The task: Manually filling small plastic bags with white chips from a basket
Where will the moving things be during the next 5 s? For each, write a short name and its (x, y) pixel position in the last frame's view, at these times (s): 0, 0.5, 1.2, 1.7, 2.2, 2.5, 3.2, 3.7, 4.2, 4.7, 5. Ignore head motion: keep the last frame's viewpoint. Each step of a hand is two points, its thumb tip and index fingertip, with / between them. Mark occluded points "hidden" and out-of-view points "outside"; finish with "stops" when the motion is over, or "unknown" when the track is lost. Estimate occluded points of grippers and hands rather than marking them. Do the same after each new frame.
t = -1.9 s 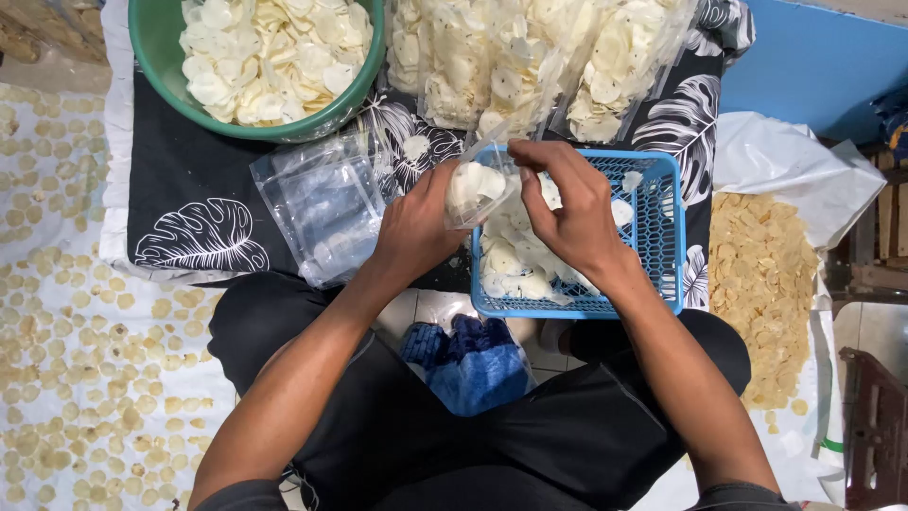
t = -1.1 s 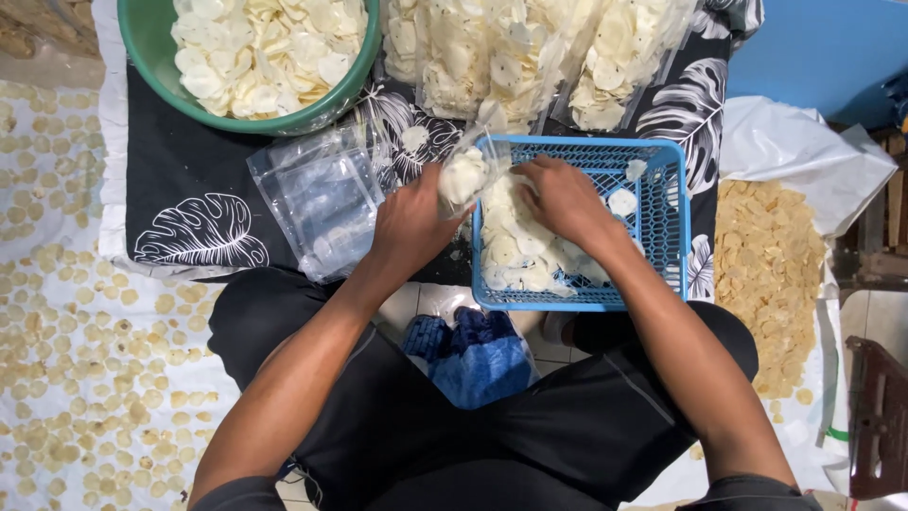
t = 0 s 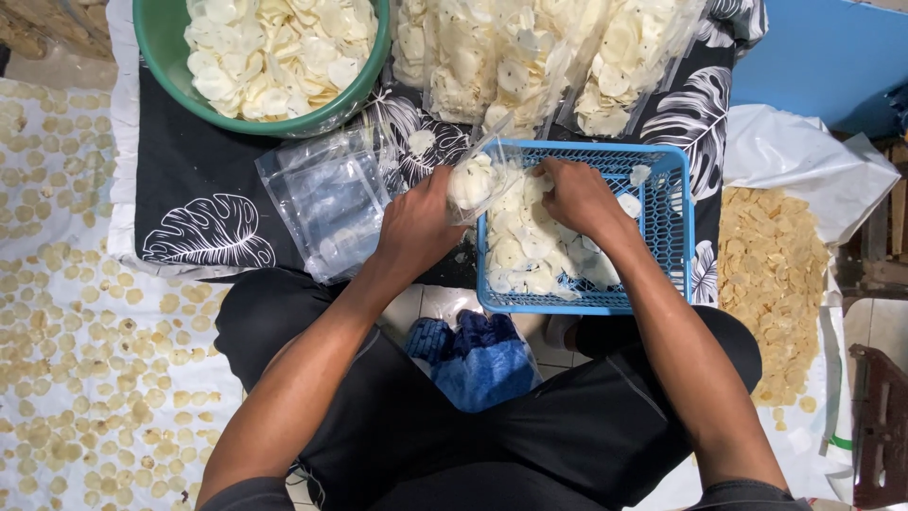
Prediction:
bunch of white chips: hidden hidden hidden hidden hidden hidden (559, 139) (528, 155) (497, 171) hidden hidden
right hand: (550, 200)/(540, 178) (558, 177)/(551, 169) (548, 208)/(543, 184) (548, 203)/(553, 198) (542, 210)/(550, 205) (551, 200)/(543, 175) (557, 142)/(573, 135) (523, 164)/(506, 164) (541, 166)/(518, 169) (503, 192)/(498, 180) (518, 184)/(517, 198)

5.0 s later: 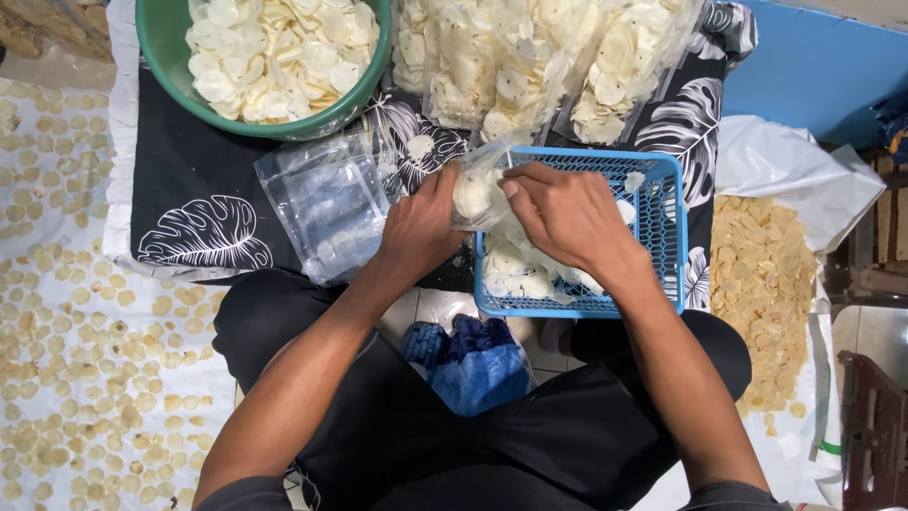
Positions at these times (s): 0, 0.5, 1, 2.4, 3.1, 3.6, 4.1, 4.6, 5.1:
small clear plastic bag of chips: (480, 187) (478, 187) (481, 188) (451, 162) (475, 182) stops
bunch of white chips: hidden hidden hidden hidden (545, 154) (494, 167) (483, 182) hidden hidden
left hand: (460, 228)/(455, 168) (458, 227)/(455, 169) (461, 226)/(458, 170) (455, 205)/(427, 163) (449, 220)/(447, 177) (450, 222)/(449, 178) (446, 224)/(449, 178) stops
right hand: (516, 185)/(516, 199) (512, 176)/(501, 171) (521, 165)/(515, 171) (542, 214)/(534, 205) (554, 153)/(561, 135) (519, 167)/(511, 165) (528, 173)/(497, 170) (508, 216)/(504, 210) (510, 213)/(504, 200)

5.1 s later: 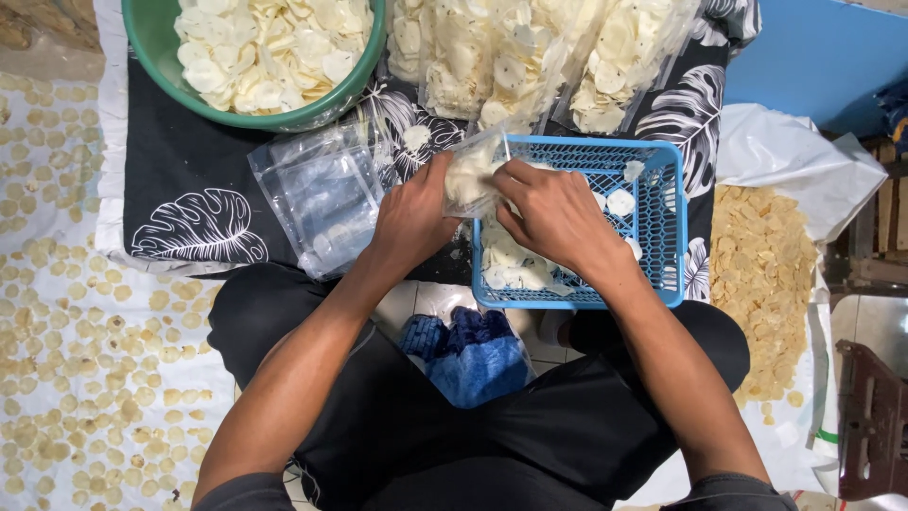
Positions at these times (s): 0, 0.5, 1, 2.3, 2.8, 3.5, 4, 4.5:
bunch of white chips: hidden hidden hidden (516, 167) (525, 161) (544, 149) (489, 165) hidden
right hand: (508, 204)/(502, 191) (504, 207)/(501, 198) (500, 211)/(504, 216) (526, 169)/(530, 163) (525, 216)/(518, 200) (549, 154)/(572, 101) (529, 161)/(504, 168) (498, 218)/(474, 205)

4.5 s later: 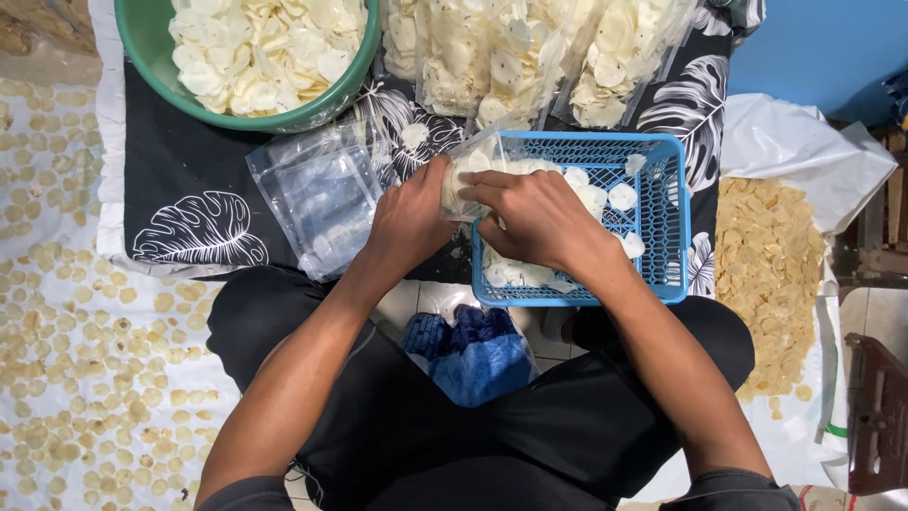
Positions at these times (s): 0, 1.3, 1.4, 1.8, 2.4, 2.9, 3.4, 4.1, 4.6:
bunch of white chips: hidden hidden hidden hidden hidden hidden (543, 139) (503, 168) hidden
left hand: (453, 211)/(448, 168) (455, 203)/(445, 165) (453, 207)/(444, 166) (449, 207)/(443, 164) (450, 205)/(443, 163) (450, 207)/(443, 164) (457, 207)/(439, 167) (453, 209)/(445, 167) (449, 205)/(440, 152)
right hand: (497, 215)/(473, 203) (550, 208)/(550, 188) (556, 198)/(555, 181) (562, 196)/(560, 185) (575, 190)/(573, 182) (534, 204)/(530, 200) (551, 142)/(553, 130) (539, 171)/(506, 165) (538, 139)/(514, 143)

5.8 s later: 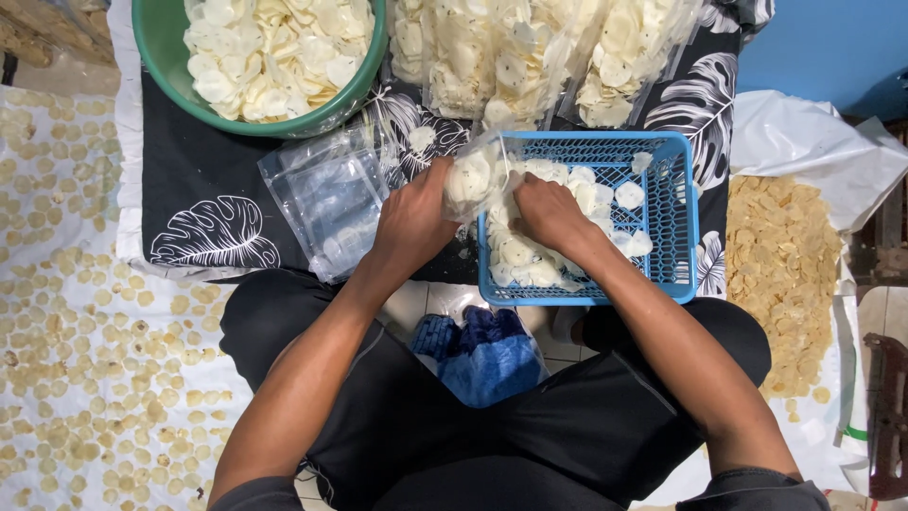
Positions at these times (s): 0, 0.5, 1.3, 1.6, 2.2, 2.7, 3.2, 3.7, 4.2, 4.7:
small clear plastic bag of chips: (475, 176) (477, 180) (479, 179) (479, 179) (478, 178) (477, 176) (460, 151) (456, 164) (473, 173) (473, 173)
bunch of white chips: hidden (527, 153) (495, 178) (487, 182) hidden hidden hidden hidden hidden hidden
left hand: (459, 206)/(451, 170) (458, 210)/(451, 162) (444, 211)/(450, 163) (453, 208)/(452, 164) (456, 210)/(451, 164) (457, 210)/(449, 162) (452, 190)/(436, 146) (467, 207)/(446, 148) (460, 206)/(453, 156) (459, 205)/(453, 157)
right hand: (519, 222)/(522, 204) (542, 154)/(542, 142) (530, 164)/(525, 162) (505, 210)/(510, 205) (514, 207)/(505, 187) (521, 206)/(498, 188) (530, 174)/(517, 122) (502, 193)/(488, 144) (536, 210)/(547, 188) (542, 206)/(541, 188)

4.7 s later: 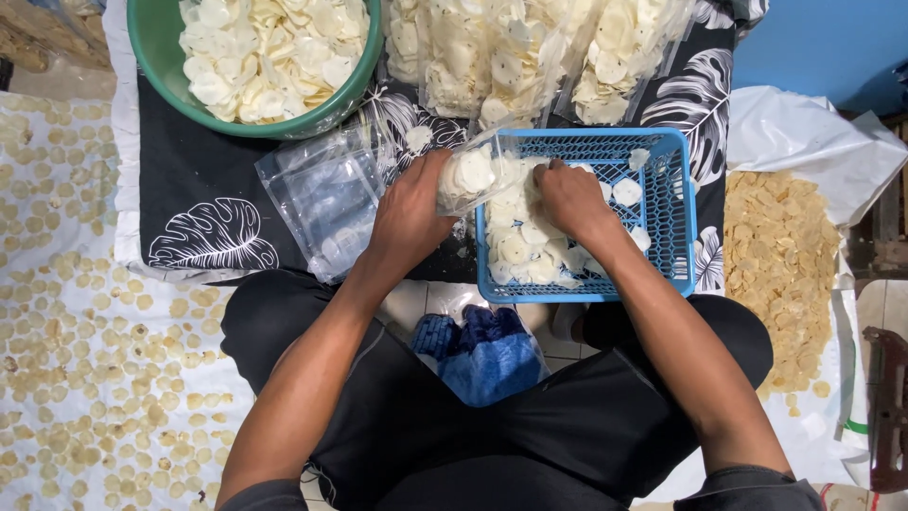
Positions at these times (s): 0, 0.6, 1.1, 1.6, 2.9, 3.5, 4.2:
bunch of white chips: hidden (540, 178) (540, 173) (537, 134) hidden hidden hidden
right hand: (542, 204)/(541, 186) (550, 189)/(549, 170) (551, 183)/(550, 163) (551, 147)/(564, 108) (492, 174)/(488, 171) (555, 179)/(556, 171) (559, 189)/(553, 187)

